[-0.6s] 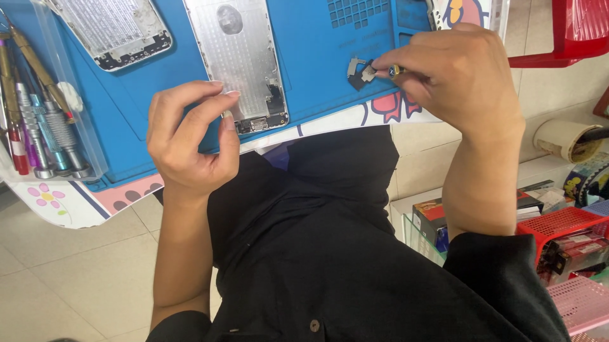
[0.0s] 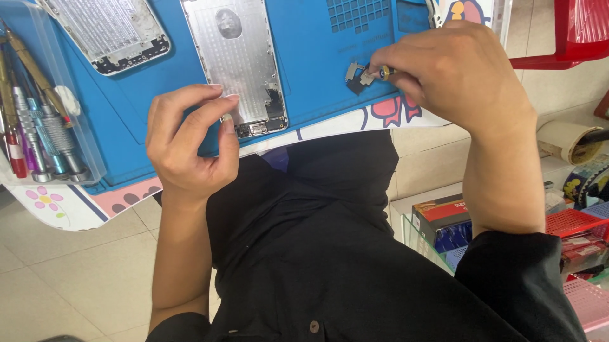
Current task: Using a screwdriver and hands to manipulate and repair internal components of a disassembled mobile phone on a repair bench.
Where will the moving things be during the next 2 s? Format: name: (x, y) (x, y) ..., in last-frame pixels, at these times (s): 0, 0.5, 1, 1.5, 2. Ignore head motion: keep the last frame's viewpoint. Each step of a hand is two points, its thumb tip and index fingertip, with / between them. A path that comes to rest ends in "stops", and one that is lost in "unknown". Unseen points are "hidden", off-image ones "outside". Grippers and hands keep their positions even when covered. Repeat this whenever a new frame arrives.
gold-handled precision screwdriver: (388, 72) (398, 67) (395, 68) (392, 64) (419, 45)
left hand: (225, 121)/(230, 101) (223, 127)/(228, 108) (222, 130)/(226, 112) stops
right hand: (387, 73)/(381, 61) (396, 71)/(390, 61) (381, 76)/(382, 68) (387, 72)/(385, 61) (397, 56)/(404, 53)

